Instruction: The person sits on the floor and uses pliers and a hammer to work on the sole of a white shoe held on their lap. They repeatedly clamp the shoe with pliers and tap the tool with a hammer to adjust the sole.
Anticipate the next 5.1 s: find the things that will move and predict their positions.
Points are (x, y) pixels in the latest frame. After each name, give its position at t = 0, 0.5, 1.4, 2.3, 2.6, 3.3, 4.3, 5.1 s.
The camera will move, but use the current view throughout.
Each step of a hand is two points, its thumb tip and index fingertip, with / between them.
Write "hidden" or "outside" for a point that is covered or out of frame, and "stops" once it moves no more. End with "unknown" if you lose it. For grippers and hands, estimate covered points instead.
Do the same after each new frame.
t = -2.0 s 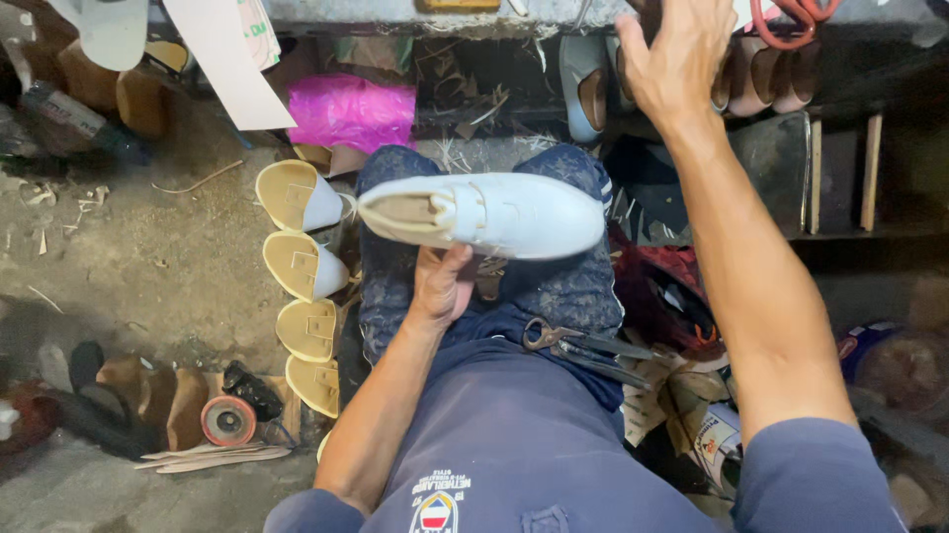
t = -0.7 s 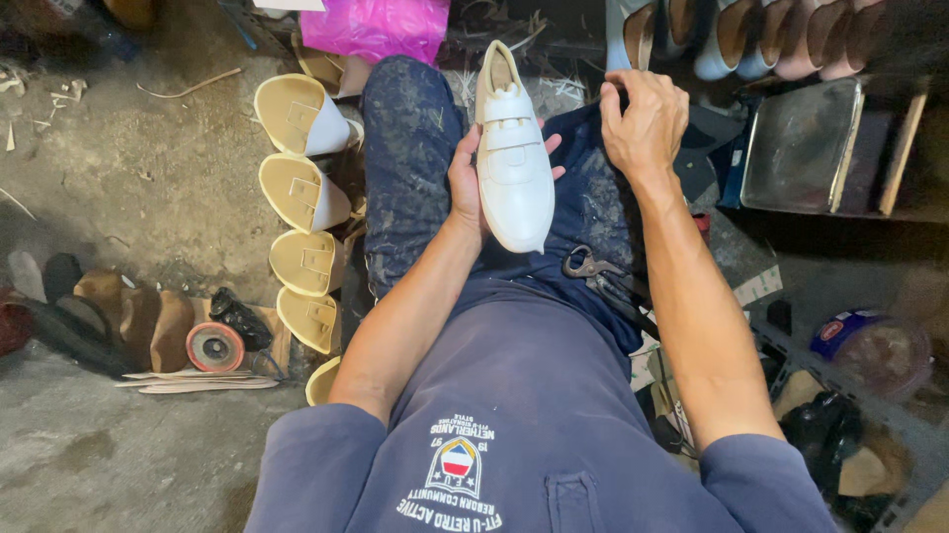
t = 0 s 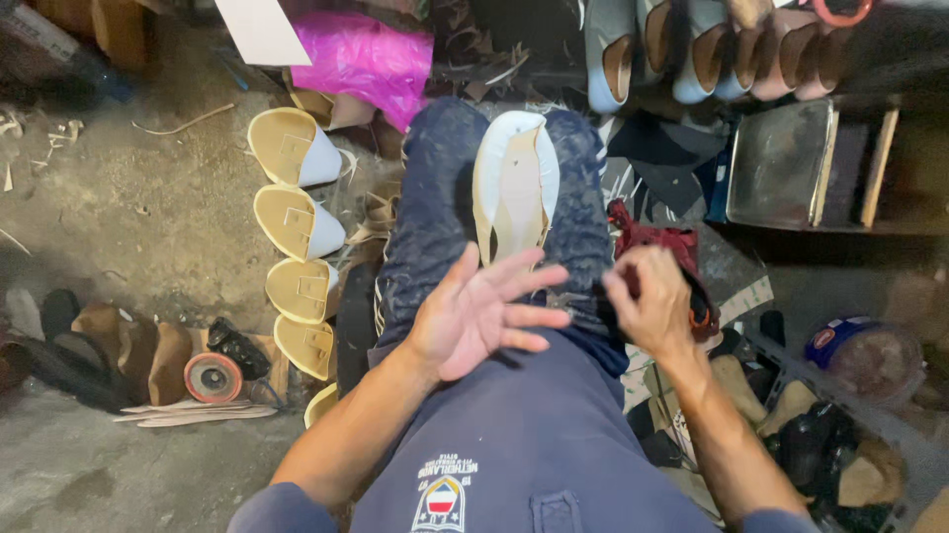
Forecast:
white strap shoe: (516, 185) (534, 173) (559, 193) (544, 189) (543, 183) (569, 194) (563, 214) (560, 175)
metal lasting pliers: (605, 317) (612, 309) (629, 269) (627, 357) (591, 318) (636, 329) (611, 348) (613, 297)
left hand: (472, 242)/(526, 234) (556, 182)/(538, 106) (558, 246)/(572, 199) (498, 206)/(503, 137) (553, 225)/(540, 166) (570, 257)/(583, 218) (597, 295)/(583, 220) (561, 231)/(592, 195)
right hand: (610, 267)/(618, 261) (606, 339)/(573, 334) (641, 301)/(610, 281) (613, 357)/(569, 345) (580, 348)/(577, 347) (634, 376)/(590, 385) (589, 348)/(586, 332) (609, 337)/(604, 301)

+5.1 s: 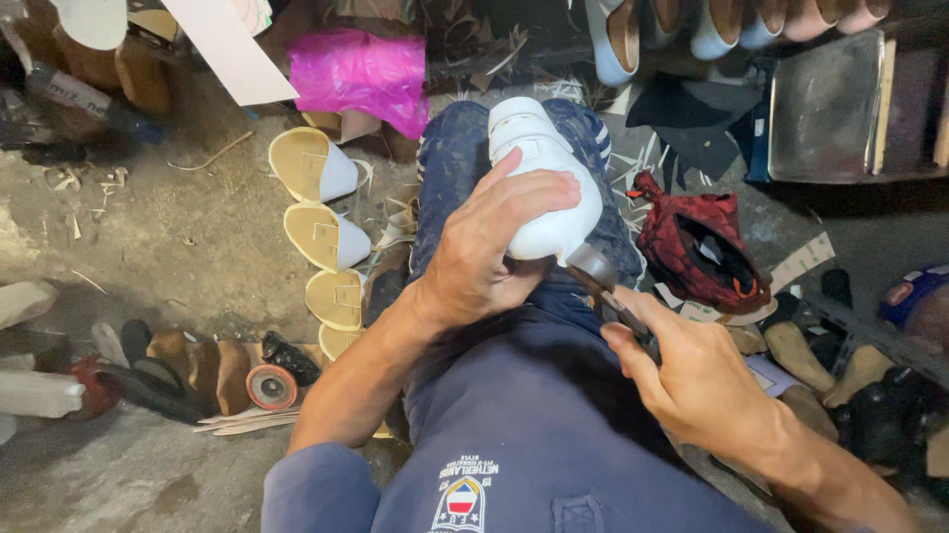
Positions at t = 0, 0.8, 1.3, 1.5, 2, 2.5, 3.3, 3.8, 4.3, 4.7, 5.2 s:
white strap shoe: (543, 178) (525, 200) (523, 151) (503, 144) (506, 161) (486, 151) (501, 141) (502, 163) (508, 175) (509, 177) (526, 197)
metal lasting pliers: (612, 301) (621, 349) (581, 264) (556, 242) (563, 278) (519, 250) (534, 226) (538, 247) (537, 262) (505, 267) (588, 309)
left hand: (548, 239)/(570, 202) (542, 306)/(531, 229) (518, 210)/(524, 165) (513, 202)/(497, 149) (512, 256)/(509, 191) (448, 196)/(453, 145) (462, 183)/(467, 140) (474, 220)/(471, 173) (486, 236)/(481, 190) (475, 234)/(476, 191) (471, 185)/(436, 141)
right hand: (615, 338)/(609, 300) (619, 337)/(604, 314) (590, 299)/(592, 311) (557, 262)/(548, 253) (568, 301)/(566, 289) (536, 265)/(520, 246) (566, 222)/(557, 208) (562, 267)/(540, 228) (565, 289)/(555, 249) (513, 286)/(511, 285) (721, 68)/(723, 30)

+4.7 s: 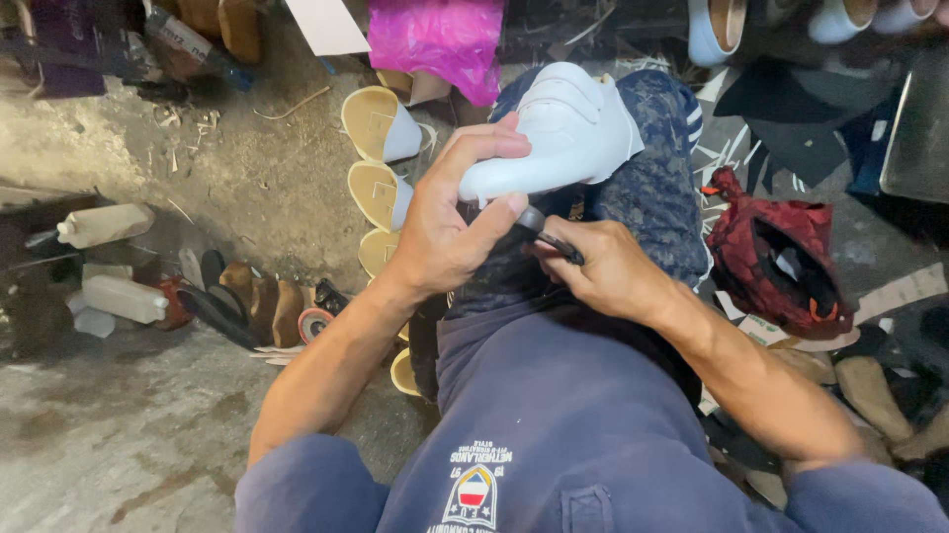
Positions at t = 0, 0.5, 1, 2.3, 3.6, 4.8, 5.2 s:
white strap shoe: (560, 136) (578, 163) (578, 174) (567, 168) (538, 199) (565, 156) (562, 128)
metal lasting pliers: (549, 238) (630, 297) (630, 297) (630, 297) (630, 297) (630, 297) (634, 305)
wooden-handled hammer: outside outside hidden (652, 178) (718, 250) outside outside
left hand: (517, 194)/(524, 148) (521, 144)/(492, 95) (524, 145)/(527, 122) (550, 167)/(522, 121) (531, 229)/(522, 151) (555, 233)/(548, 186) (512, 200)/(556, 124)
right hand: (554, 258)/(551, 257) (835, 33)/outside unknown

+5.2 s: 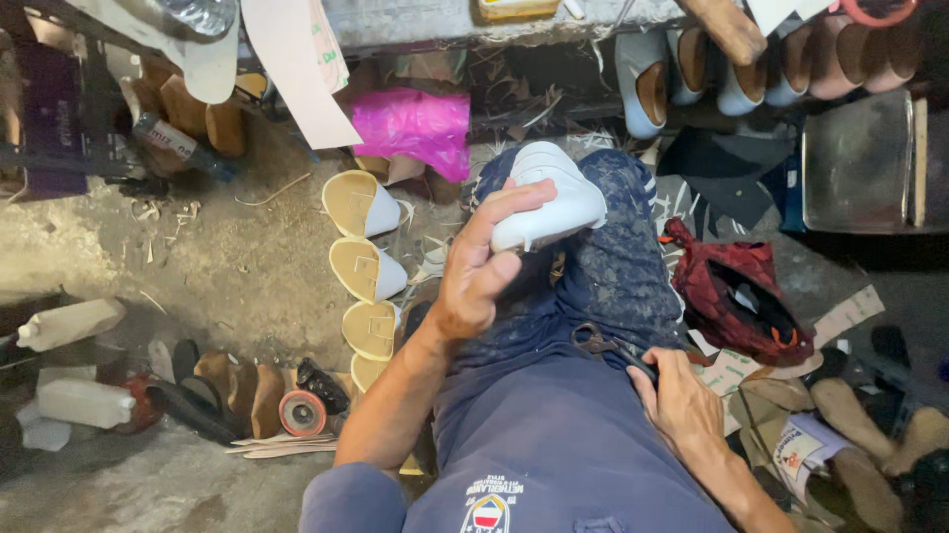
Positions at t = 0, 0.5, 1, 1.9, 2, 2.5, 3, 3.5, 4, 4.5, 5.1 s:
white strap shoe: (549, 200) (542, 199) (548, 183) (607, 205) (602, 201) (563, 191) (575, 193) (566, 181) (548, 225) (567, 192) (562, 177)
metal lasting pliers: (620, 352) (574, 300) (596, 250) (689, 298) (675, 303) (612, 296) (647, 291) (636, 272) (637, 355) (667, 290) (667, 283)
left hand: (514, 259)/(542, 197) (506, 224)/(532, 182) (509, 221)/(541, 179) (619, 273)/(633, 217) (609, 266)/(625, 214) (543, 244)/(559, 180) (561, 258)/(585, 202) (575, 238)/(555, 165) (537, 325)/(556, 244) (574, 254)/(603, 208) (567, 239)/(599, 201)
right hand: (633, 373)/(649, 361) (569, 330)/(568, 341) (619, 280)/(583, 247) (789, 336)/(770, 301) (794, 358)/(743, 304) (643, 331)/(615, 286) (687, 335)/(667, 294) (661, 286)/(659, 268) (656, 342)/(655, 328) (739, 341)/(690, 272) (755, 328)/(713, 254)

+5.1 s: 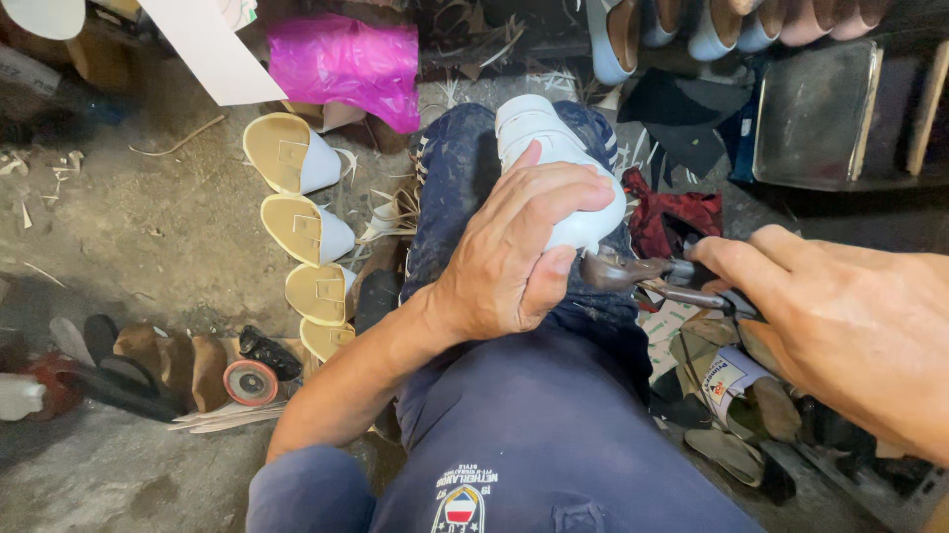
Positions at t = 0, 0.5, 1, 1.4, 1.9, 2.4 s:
white strap shoe: (558, 172) (544, 171) (561, 192) (561, 193) (564, 177) (552, 152)
metal lasting pliers: (660, 280) (661, 293) (640, 286) (627, 272) (609, 275) (572, 228)
left hand: (565, 252)/(600, 200) (572, 256)/(604, 205) (582, 263)/(606, 213) (562, 249)/(591, 200) (571, 249)/(591, 194) (529, 192)/(543, 140)
right hand: (744, 324)/(707, 246) (738, 335)/(715, 284) (710, 324)/(716, 298) (660, 302)/(635, 245) (656, 306)/(664, 288) (603, 250)/(590, 225)

